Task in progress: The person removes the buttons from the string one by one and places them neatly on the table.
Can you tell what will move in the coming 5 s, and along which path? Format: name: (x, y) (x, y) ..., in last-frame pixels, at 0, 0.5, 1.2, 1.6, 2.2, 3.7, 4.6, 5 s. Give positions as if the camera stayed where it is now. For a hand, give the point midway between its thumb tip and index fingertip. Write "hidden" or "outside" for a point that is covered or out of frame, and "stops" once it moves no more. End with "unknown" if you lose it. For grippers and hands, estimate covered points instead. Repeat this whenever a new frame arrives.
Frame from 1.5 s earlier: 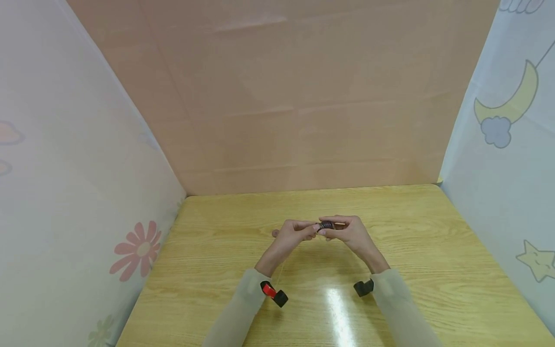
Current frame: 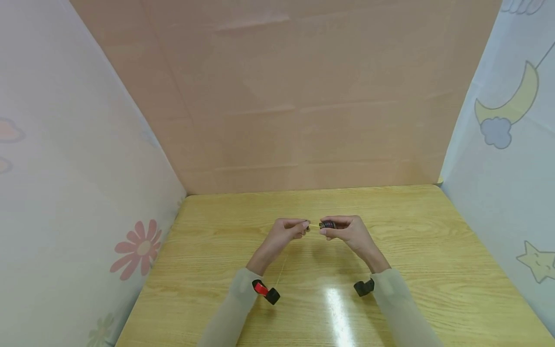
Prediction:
black button: (308, 228) (304, 229) (299, 229) (291, 229) hidden (265, 232) stops
left hand: (315, 226) (310, 226) (304, 227) (297, 226) (280, 226) (271, 234) stops

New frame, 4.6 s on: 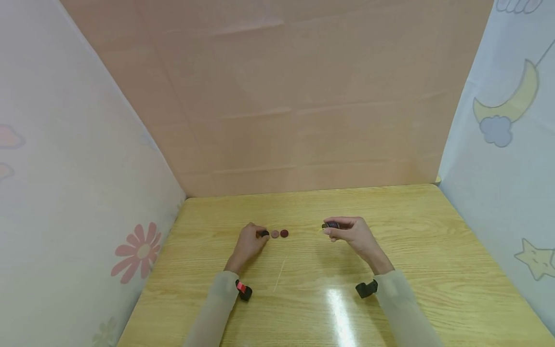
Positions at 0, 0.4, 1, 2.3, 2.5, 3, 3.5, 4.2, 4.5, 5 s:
left hand: (271, 235) (270, 235) (281, 231) (315, 232) stops

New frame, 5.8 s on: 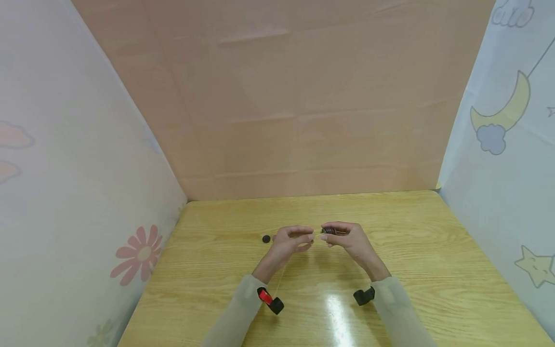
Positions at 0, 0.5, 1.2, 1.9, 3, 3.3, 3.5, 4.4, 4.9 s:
brown button: (311, 241) (308, 239) (304, 235) (296, 236) (278, 234) (270, 234) (265, 234) (256, 236) (257, 236)
left hand: (318, 237) (316, 236) (311, 238) (303, 240) (284, 238) (277, 237) (272, 238) (262, 240) (262, 240)

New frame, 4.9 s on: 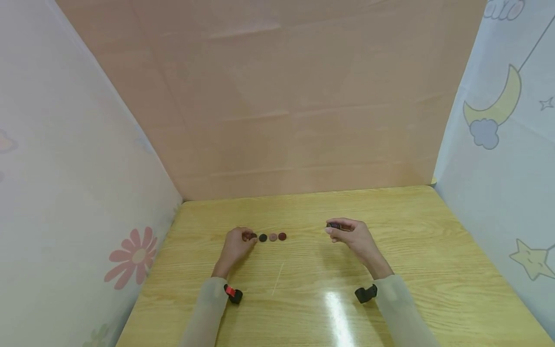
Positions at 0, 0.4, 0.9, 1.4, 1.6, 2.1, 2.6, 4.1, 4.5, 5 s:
yellow string with threaded buttons: (334, 226) (333, 225) (333, 226) (333, 226) (332, 226) (331, 227) (331, 226) (318, 232) stops
left hand: (259, 239) (259, 240) (259, 241) (259, 241) (258, 240) (258, 234) (273, 235) (304, 236) (311, 241) (312, 240)
right hand: (333, 228) (333, 228) (332, 229) (331, 229) (331, 229) (330, 229) (330, 229) (317, 237) (317, 239) (313, 240)

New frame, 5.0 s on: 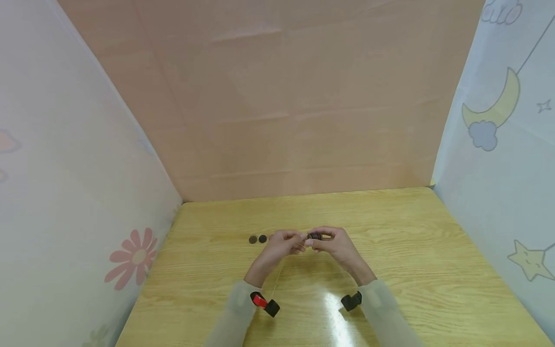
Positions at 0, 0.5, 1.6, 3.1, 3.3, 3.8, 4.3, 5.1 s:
dark reddish button: hidden hidden hidden hidden hidden hidden (298, 240) (285, 239)
left hand: (311, 241) (312, 243) (310, 241) (309, 238) (310, 238) (311, 240) (303, 236) (288, 235)

